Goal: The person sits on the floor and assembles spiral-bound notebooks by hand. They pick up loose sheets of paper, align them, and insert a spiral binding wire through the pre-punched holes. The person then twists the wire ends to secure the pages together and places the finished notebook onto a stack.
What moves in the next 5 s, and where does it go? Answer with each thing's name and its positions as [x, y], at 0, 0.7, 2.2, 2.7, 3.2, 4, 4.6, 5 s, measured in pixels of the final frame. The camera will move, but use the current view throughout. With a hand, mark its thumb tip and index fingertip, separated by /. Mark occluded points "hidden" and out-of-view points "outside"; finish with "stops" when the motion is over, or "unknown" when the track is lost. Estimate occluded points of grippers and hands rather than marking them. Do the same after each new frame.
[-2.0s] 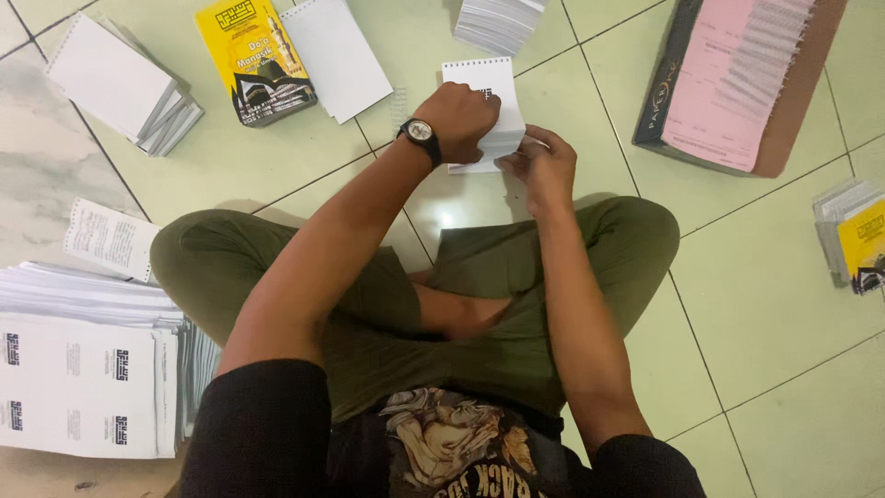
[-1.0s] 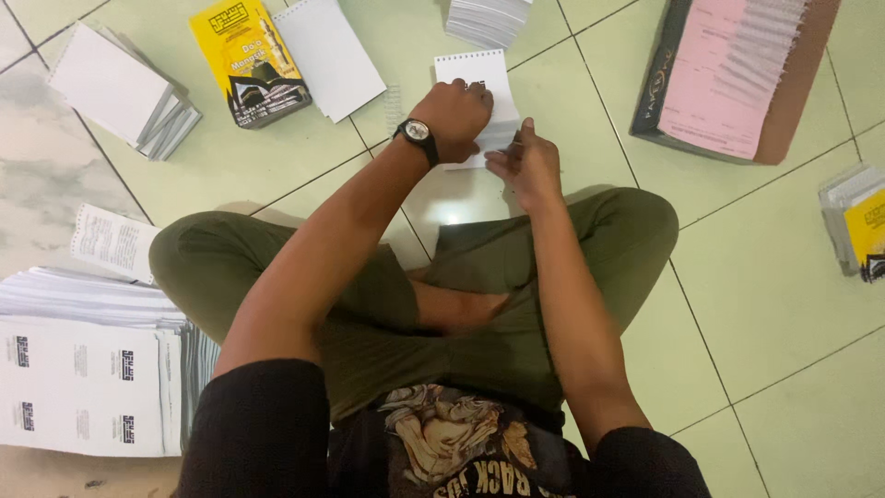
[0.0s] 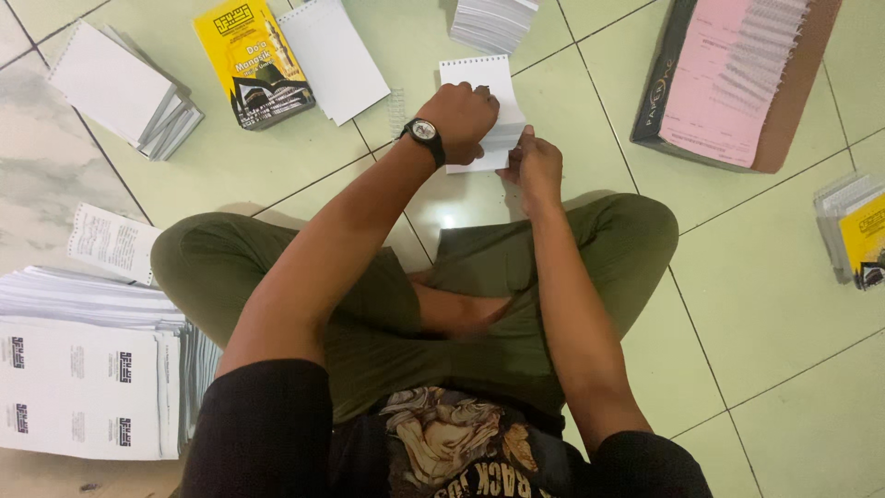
set of punched white booklet pages: hidden hidden [472, 157] [569, 109] [580, 111] stops
right hand: [528, 128]/[506, 145] [528, 127]/[506, 139] [484, 144]/[498, 146] [586, 132]/[606, 122] [529, 129]/[501, 150] [522, 129]/[498, 149] stops

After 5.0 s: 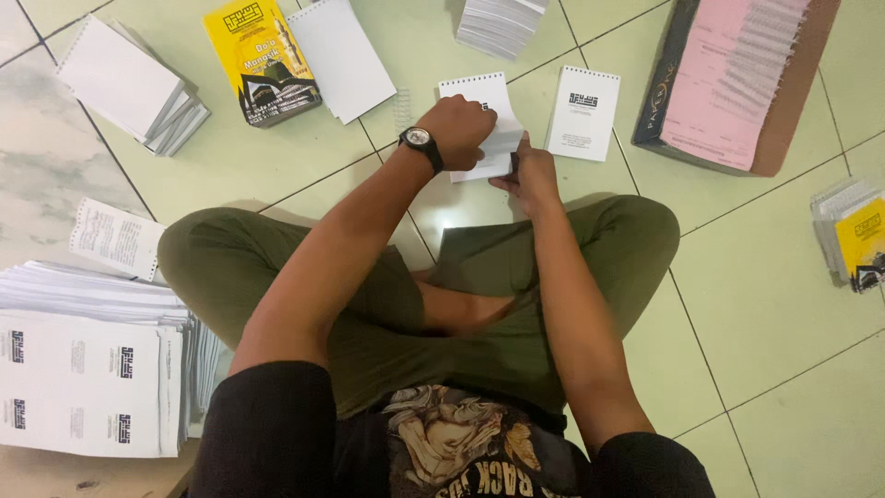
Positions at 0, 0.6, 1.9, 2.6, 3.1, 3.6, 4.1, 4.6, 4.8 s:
thick stack of punched white pages: [480, 123] [480, 123] [481, 121] [480, 117] [478, 117] [468, 95] [481, 122] [486, 109] [480, 136]
set of punched white booklet pages: hidden hidden hidden hidden [471, 170] [508, 147] [581, 107] stops
left hand: [477, 158]/[479, 127] [478, 157]/[479, 125] [479, 159]/[479, 122] [472, 158]/[482, 128] [470, 156]/[480, 113] [454, 137]/[467, 98] [470, 141]/[488, 119] [489, 129]/[497, 110] [474, 158]/[485, 145]
right hand: [526, 132]/[502, 152] [510, 161]/[511, 150] [519, 158]/[513, 163] [521, 147]/[511, 145] [486, 157]/[496, 154] [534, 154]/[536, 146] [627, 102]/[611, 93] [541, 96]/[497, 119] [530, 118]/[491, 138]

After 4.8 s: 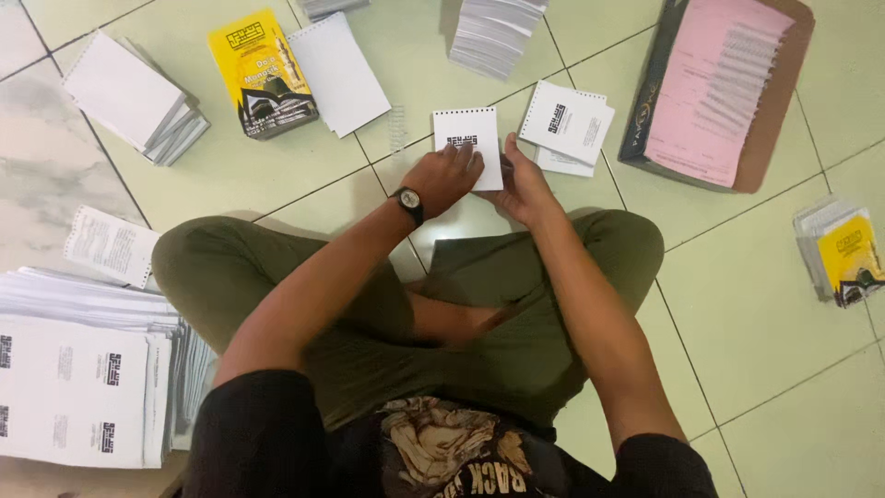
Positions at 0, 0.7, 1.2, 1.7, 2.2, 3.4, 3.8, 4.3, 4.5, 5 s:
left hand: [462, 170]/[472, 157] [469, 165]/[473, 127] [468, 162]/[463, 139] [470, 159]/[469, 136] [470, 159]/[472, 134] [472, 159]/[474, 128] stops
right hand: [515, 131]/[478, 151] [521, 138]/[487, 149] [519, 142]/[489, 151] [516, 143]/[484, 152] [517, 142]/[487, 156] [516, 141]/[488, 157] [517, 142]/[487, 158] [506, 155]/[486, 160] stops

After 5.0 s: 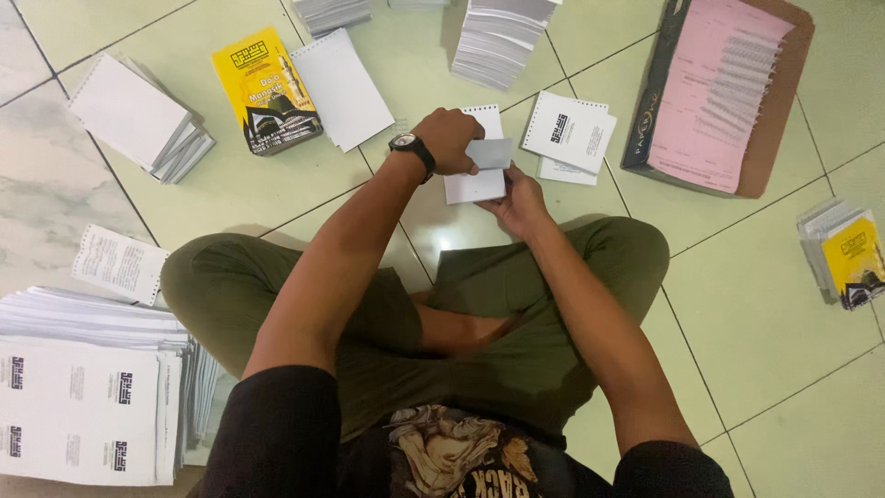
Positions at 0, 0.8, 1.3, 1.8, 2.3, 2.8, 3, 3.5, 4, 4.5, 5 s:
thick stack of punched white pages: [476, 151] [476, 152] [476, 151] [475, 149] [461, 100] [465, 123] [468, 121] [463, 144] [468, 156] stops
set of punched white booklet pages: hidden hidden hidden [476, 187] [520, 140] [579, 129] stops
left hand: [478, 171]/[479, 138] [478, 171]/[479, 139] [477, 172]/[479, 139] [473, 174]/[476, 144] [462, 137]/[453, 111] [465, 159]/[469, 126] [468, 158]/[483, 134] [468, 181]/[465, 151] [467, 163]/[464, 142] stops
right hand: [511, 164]/[490, 164] [514, 160]/[489, 166] [516, 159]/[489, 165] [497, 172]/[489, 168] [547, 166]/[558, 154] [589, 161]/[608, 157] [590, 146]/[617, 139] [521, 149]/[490, 168] [515, 153]/[484, 160] stops

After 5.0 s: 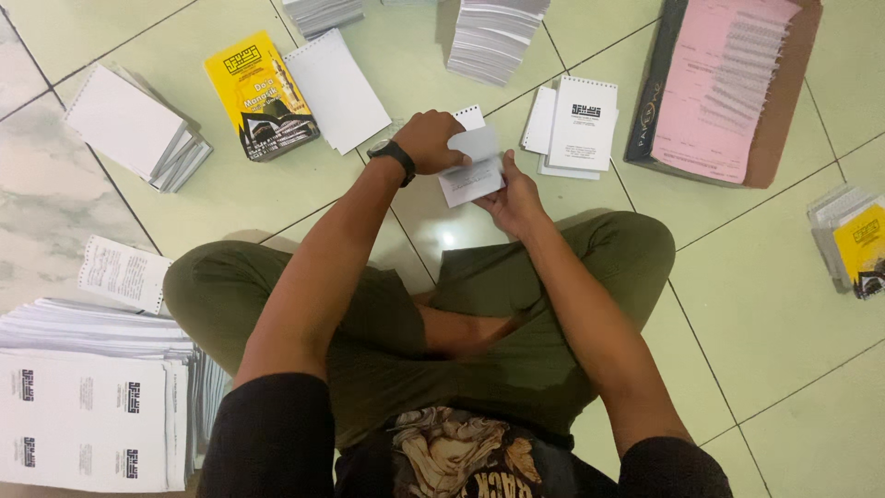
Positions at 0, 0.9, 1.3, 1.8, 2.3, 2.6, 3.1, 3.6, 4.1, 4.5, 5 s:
thick stack of punched white pages: [466, 155] [466, 155] [466, 156] [465, 156] [466, 157] [467, 156] [466, 157] [468, 156] [468, 156] [470, 150] [426, 118]
set of punched white booklet pages: hidden hidden hidden hidden hidden hidden hidden hidden hidden [477, 185] [553, 121]
left hand: [469, 160]/[464, 145] [473, 160]/[467, 145] [477, 162]/[466, 147] [473, 164]/[466, 150] [474, 163]/[466, 147] [474, 163]/[466, 147] [476, 163]/[466, 147] [473, 167]/[468, 150] [472, 166]/[467, 150] [474, 171]/[467, 155] [418, 146]/[402, 129]
right hand: [514, 152]/[485, 163] [512, 151]/[483, 165] [511, 151]/[481, 164] [512, 150]/[483, 164] [511, 152]/[484, 164] [511, 151]/[484, 164] [512, 152]/[485, 164] [511, 152]/[484, 165] [511, 151]/[483, 164] [494, 166]/[488, 162] [601, 119]/[589, 94]

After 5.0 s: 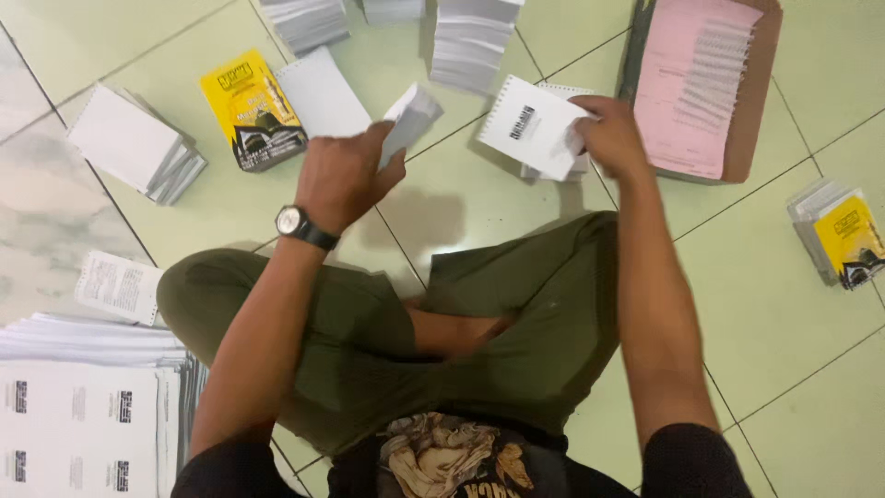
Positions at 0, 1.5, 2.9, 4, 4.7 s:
thick stack of punched white pages: [408, 122] [458, 177] stops
left hand: [400, 148]/[386, 132] [460, 178]/[452, 168] stops
right hand: [578, 123]/[565, 101] [500, 158]/[472, 173] stops

